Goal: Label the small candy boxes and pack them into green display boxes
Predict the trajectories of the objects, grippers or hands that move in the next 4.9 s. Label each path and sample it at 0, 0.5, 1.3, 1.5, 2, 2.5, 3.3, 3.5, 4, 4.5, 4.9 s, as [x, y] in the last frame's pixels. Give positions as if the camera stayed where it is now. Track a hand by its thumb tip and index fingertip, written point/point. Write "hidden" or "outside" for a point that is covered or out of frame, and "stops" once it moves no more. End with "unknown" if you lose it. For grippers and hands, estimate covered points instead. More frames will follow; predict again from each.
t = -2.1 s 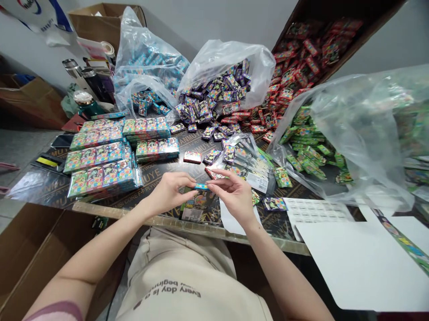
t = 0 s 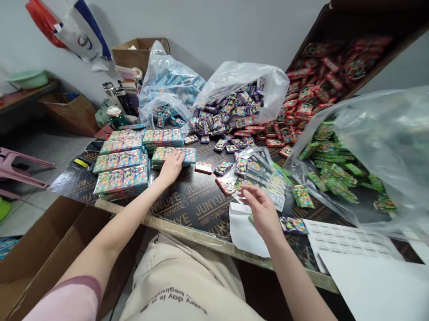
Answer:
green and black candy display pack: hidden [271, 194] [248, 168] [209, 191] [208, 206] [198, 215] [211, 201] [219, 204] [214, 208] [216, 210] [207, 193]
left hand: [181, 165]/[186, 154] [202, 215]/[209, 201] [207, 191]/[211, 178] [206, 190]/[220, 184] [207, 221]/[218, 207] [201, 199]/[201, 209] [207, 197]/[209, 189] [214, 200]/[216, 196] [211, 196]/[211, 193] [214, 201]/[214, 200] [193, 178]/[192, 179]
right hand: [245, 191]/[243, 189] [265, 203]/[263, 199] [260, 177]/[265, 176] [209, 198]/[222, 190] [206, 218]/[208, 208] [206, 204]/[203, 193] [219, 197]/[216, 189] [237, 183]/[224, 183] [227, 195]/[223, 192] [228, 201]/[223, 197] [236, 183]/[236, 167]

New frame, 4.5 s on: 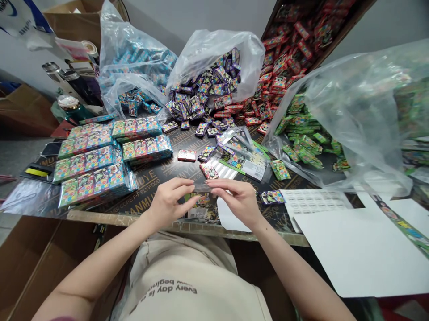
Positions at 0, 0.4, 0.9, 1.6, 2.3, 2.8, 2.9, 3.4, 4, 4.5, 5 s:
green and black candy display pack: [198, 203] [188, 186] [187, 184] [179, 184] [179, 186] [178, 188] [178, 188] [180, 190] [179, 195] [171, 195] [169, 198]
small blue candy box: hidden hidden hidden hidden [164, 109] [195, 158] [185, 164] [213, 197] [207, 202] hidden hidden
bunch of small blue candy boxes: hidden hidden hidden hidden [167, 115] [185, 160] [179, 163] [191, 167] stops
small purple candy box: [206, 153] [206, 153] [206, 153] [206, 153] [206, 153] [206, 153] [206, 153] [206, 153] [206, 153] [204, 152] [197, 148]
left hand: [197, 193]/[197, 192] [171, 172]/[171, 172] [190, 192]/[189, 178] [200, 193]/[203, 176] [196, 199]/[200, 176] [178, 154]/[182, 162] [174, 153]/[178, 160] [194, 203]/[193, 183] [181, 209]/[184, 181] [182, 210]/[180, 183] [193, 182]/[185, 168]
right hand: [211, 190]/[206, 186] [217, 170]/[216, 153] [162, 118]/[159, 115] [136, 102]/[148, 95] [159, 115]/[161, 104] [189, 160]/[189, 157] [188, 174]/[191, 166] [205, 207]/[214, 179] [197, 218]/[203, 183] [203, 159]/[204, 141] [190, 158]/[193, 133]

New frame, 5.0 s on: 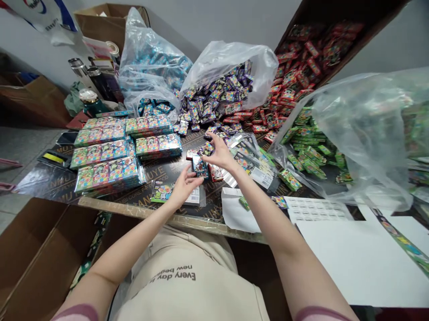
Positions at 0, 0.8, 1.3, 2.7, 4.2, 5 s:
green and black candy display pack: [178, 193] [177, 192] [183, 193] [177, 192] [179, 195] [190, 189]
small purple candy box: [206, 149] [214, 192] [208, 195] hidden hidden hidden
small red candy box: [216, 172] [216, 172] [216, 172] [212, 188] hidden hidden
small green candy box: [290, 180] [290, 180] [290, 180] [290, 180] [207, 195] [205, 186]
left hand: [203, 180]/[194, 166] [193, 210]/[198, 181] [191, 206]/[195, 173] [187, 205]/[194, 177] [217, 187]/[213, 189] [192, 203]/[192, 166]
right hand: [200, 157]/[204, 134] [208, 204]/[216, 178] [205, 209]/[220, 179] [211, 199]/[212, 177] [206, 213]/[213, 183] [207, 200]/[216, 167]

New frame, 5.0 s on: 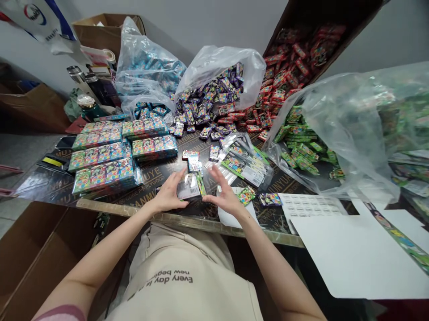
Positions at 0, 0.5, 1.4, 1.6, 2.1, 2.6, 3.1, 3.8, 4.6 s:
green and black candy display pack: [184, 187] [192, 192] [193, 193] [194, 194] [195, 194] [194, 194] [191, 195] [192, 195] [166, 185]
left hand: [187, 201]/[186, 164] [187, 171]/[186, 175] [194, 172]/[191, 171] [193, 173]/[191, 177] [190, 180]/[197, 181] [190, 180]/[197, 180] [190, 179]/[194, 180] [194, 178]/[196, 176] [188, 200]/[187, 193]
right hand: [201, 197]/[209, 165] [203, 169]/[209, 160] [204, 170]/[203, 170] [202, 175]/[201, 177] [233, 184]/[232, 185] [232, 190]/[230, 193] [195, 173]/[203, 176] [193, 169]/[198, 162] [238, 190]/[235, 192]

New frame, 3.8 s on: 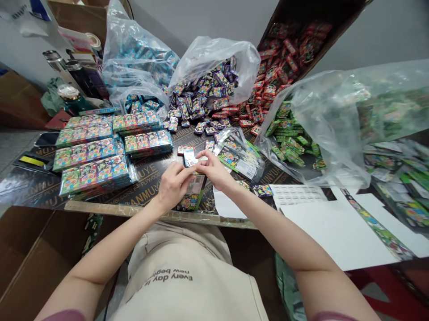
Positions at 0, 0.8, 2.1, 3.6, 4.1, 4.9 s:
green and black candy display pack: [191, 191] [163, 182] [190, 193] [194, 191] [189, 193] [190, 192]
left hand: [193, 174]/[194, 172] [186, 195]/[184, 189] [189, 178]/[191, 181] [194, 179]/[197, 182] [190, 180]/[188, 182] [194, 178]/[189, 177]
right hand: [191, 164]/[196, 157] [233, 183]/[230, 186] [204, 183]/[205, 179] [218, 163]/[221, 163] [188, 176]/[198, 178] [194, 170]/[199, 162]

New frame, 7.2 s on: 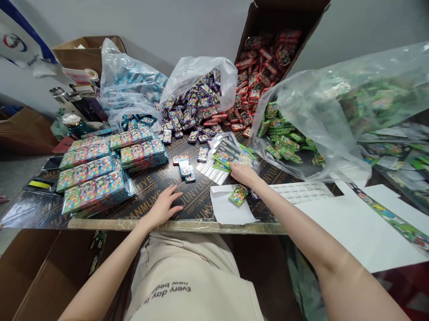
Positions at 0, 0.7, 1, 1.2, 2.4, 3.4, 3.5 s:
green and black candy display pack: [233, 161] [175, 207] [174, 216] [175, 225] [177, 206] [173, 193] [173, 192]
left hand: [181, 207]/[183, 194] [179, 213]/[190, 195] [180, 225]/[187, 193] [184, 225]/[190, 207] [171, 198]/[173, 203] [165, 186]/[172, 191] [164, 186]/[170, 191]
right hand: [235, 170]/[233, 168] [186, 191]/[188, 177] [181, 214]/[186, 206] [184, 222]/[178, 200] [180, 188]/[180, 185] [174, 195]/[173, 190] [175, 194]/[174, 194]

